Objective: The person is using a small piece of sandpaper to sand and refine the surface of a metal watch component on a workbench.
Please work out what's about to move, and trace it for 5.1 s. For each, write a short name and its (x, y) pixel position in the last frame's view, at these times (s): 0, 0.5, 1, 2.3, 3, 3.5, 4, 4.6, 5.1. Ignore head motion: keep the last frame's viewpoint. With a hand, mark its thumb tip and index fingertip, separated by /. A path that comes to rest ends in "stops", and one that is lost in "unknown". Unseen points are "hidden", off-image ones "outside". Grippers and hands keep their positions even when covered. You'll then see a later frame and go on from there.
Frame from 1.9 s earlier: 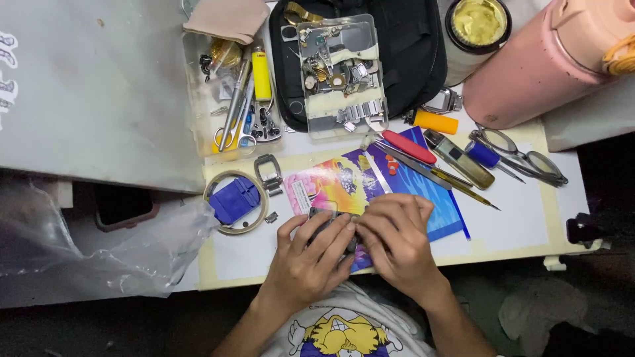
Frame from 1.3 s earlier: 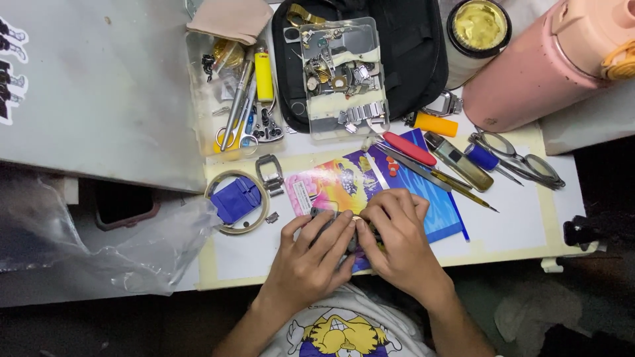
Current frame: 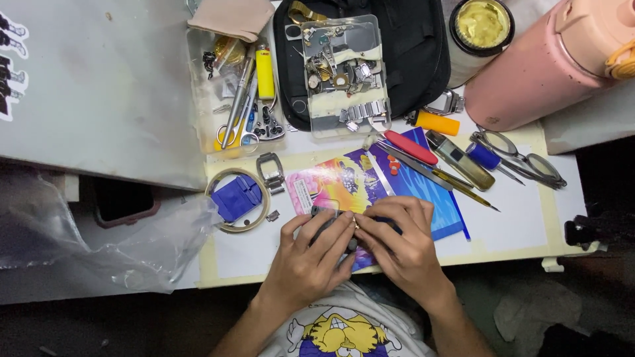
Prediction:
flat metal file: (381, 175) (381, 175) (381, 175) (381, 175) (384, 200) (372, 213) (369, 212) (360, 217) (350, 212)
left hand: (357, 249)/(354, 223) (356, 250)/(355, 227) (352, 247)/(358, 229) (351, 241)/(355, 225) (350, 234)/(354, 223) (352, 237)/(354, 226) (355, 244)/(357, 229) (356, 244)/(357, 230) (351, 228)/(357, 223)
right hand: (357, 229)/(358, 217) (360, 234)/(358, 219) (368, 234)/(369, 217) (419, 202)/(427, 194) (411, 213)/(408, 209) (393, 219)/(397, 222) (387, 207)/(393, 203) (375, 202)/(386, 207) (365, 200)/(376, 203)

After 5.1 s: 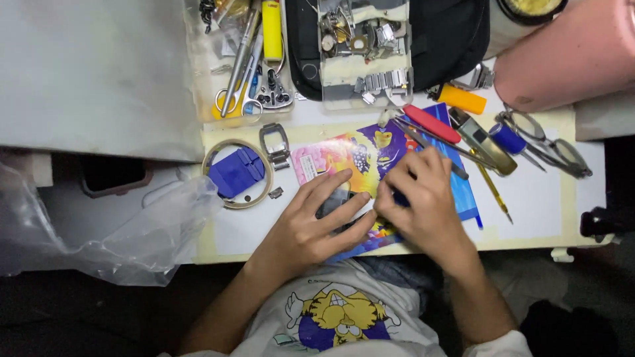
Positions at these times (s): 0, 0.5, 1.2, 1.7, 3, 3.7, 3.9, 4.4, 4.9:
flat metal file: (371, 206) (368, 208) (365, 207) (364, 207) (368, 202) (360, 214) (361, 211) (364, 207) (370, 197)
left hand: (365, 219)/(373, 214) (365, 220)/(372, 215) (369, 223)/(373, 213) (371, 224)/(373, 212) (372, 232)/(373, 212) stops
right hand: (379, 185)/(391, 189) (378, 189)/(390, 193) (368, 187)/(379, 187) (367, 186)/(367, 177) (374, 178)/(371, 170) (364, 194)/(357, 191) (367, 187)/(365, 186) (365, 190)/(360, 180) (373, 177)/(369, 169)

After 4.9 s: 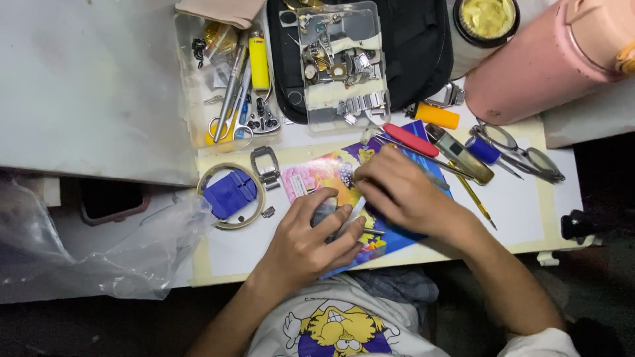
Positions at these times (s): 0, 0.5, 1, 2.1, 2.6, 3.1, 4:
flat metal file: (357, 207) (356, 210) (347, 217) (348, 214) (365, 194) (358, 198) (363, 195)
right hand: (358, 187)/(353, 181) (358, 193)/(357, 188) (346, 203)/(342, 195) (347, 203)/(343, 192) (349, 190)/(363, 156) (360, 189)/(359, 186) (368, 180)/(363, 187)

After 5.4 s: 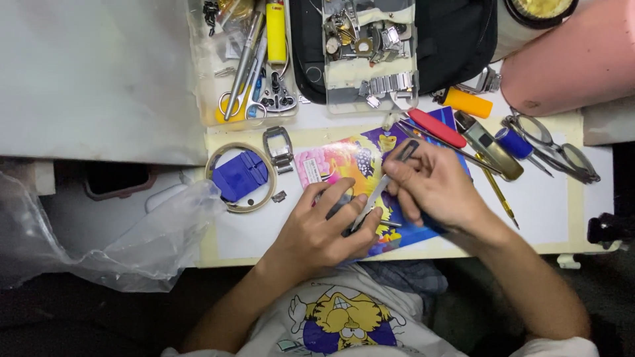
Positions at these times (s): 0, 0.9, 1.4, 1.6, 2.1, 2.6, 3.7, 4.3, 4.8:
flat metal file: (382, 185) (377, 192) (372, 196) (373, 193) (371, 198) (376, 191) (373, 195) (372, 200) (372, 201)
left hand: (376, 230)/(375, 219) (382, 237)/(374, 218) (374, 230)/(371, 220) (373, 230)/(371, 220) (373, 229)/(371, 221) (373, 228)/(373, 222) (383, 238)/(366, 225) stops
right hand: (387, 166)/(386, 176) (375, 176)/(387, 191) (369, 186)/(377, 198) (372, 182)/(381, 197) (368, 188)/(380, 204) (378, 169)/(392, 192) (370, 190)/(379, 204) (369, 191)/(374, 201) (367, 194)/(376, 206)

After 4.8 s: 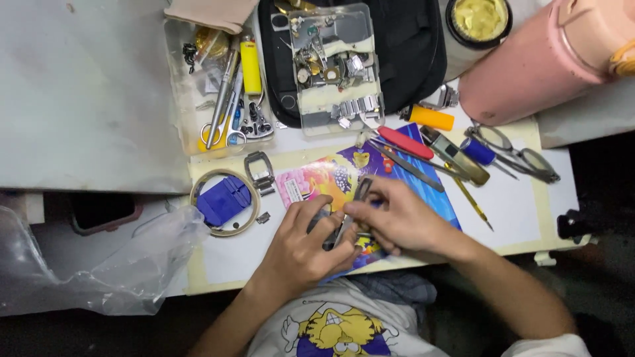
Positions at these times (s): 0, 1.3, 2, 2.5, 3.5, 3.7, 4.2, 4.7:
right hand: (346, 206)/(355, 217) (351, 194)/(371, 207) (355, 188)/(372, 202) (353, 194)/(367, 204) (350, 212)/(355, 215) (354, 198)/(363, 196) (350, 207)/(363, 198) (348, 210)/(357, 201)

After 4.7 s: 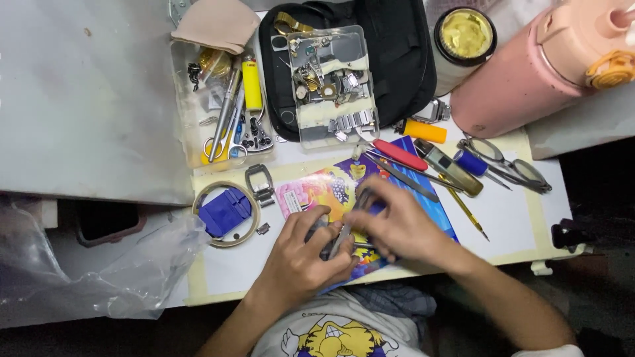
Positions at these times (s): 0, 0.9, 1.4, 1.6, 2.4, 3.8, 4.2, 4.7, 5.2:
flat metal file: (349, 223) (354, 217) (353, 221) (353, 221) (357, 215) (358, 220) (359, 218) (367, 215) (373, 213)
left hand: (360, 252)/(345, 249) (359, 254)/(348, 244) (359, 258)/(348, 243) (360, 257)/(348, 244) (360, 256)/(350, 243) (360, 254)/(349, 245) (359, 254)/(349, 246) (361, 256)/(351, 242) (359, 258)/(360, 235)
right hand: (345, 217)/(353, 208) (354, 204)/(368, 207) (357, 204)/(362, 214) (354, 206)/(363, 215) (361, 191)/(372, 201) (361, 201)/(373, 208) (364, 200)/(371, 206) (378, 193)/(386, 206) (388, 192)/(388, 200)

